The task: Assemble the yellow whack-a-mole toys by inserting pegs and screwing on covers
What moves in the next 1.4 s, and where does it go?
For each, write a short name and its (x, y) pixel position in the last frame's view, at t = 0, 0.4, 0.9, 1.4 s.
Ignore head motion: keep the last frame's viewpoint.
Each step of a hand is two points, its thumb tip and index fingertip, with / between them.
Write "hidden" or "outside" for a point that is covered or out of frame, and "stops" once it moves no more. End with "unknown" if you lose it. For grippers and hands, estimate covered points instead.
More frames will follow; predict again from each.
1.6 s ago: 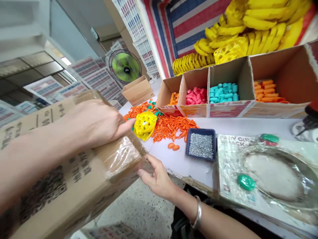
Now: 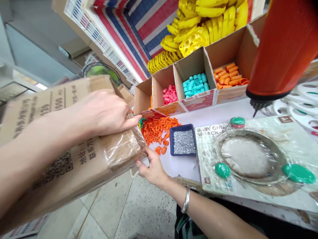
large printed cardboard box: (75, 149) (76, 158) (71, 182) outside
left hand: (142, 121)/(121, 123) (136, 123)/(115, 127) (96, 153)/(73, 167) outside
right hand: (137, 164)/(140, 161) (134, 168)/(138, 164) (123, 191)/(125, 184) (139, 165)/(140, 160)

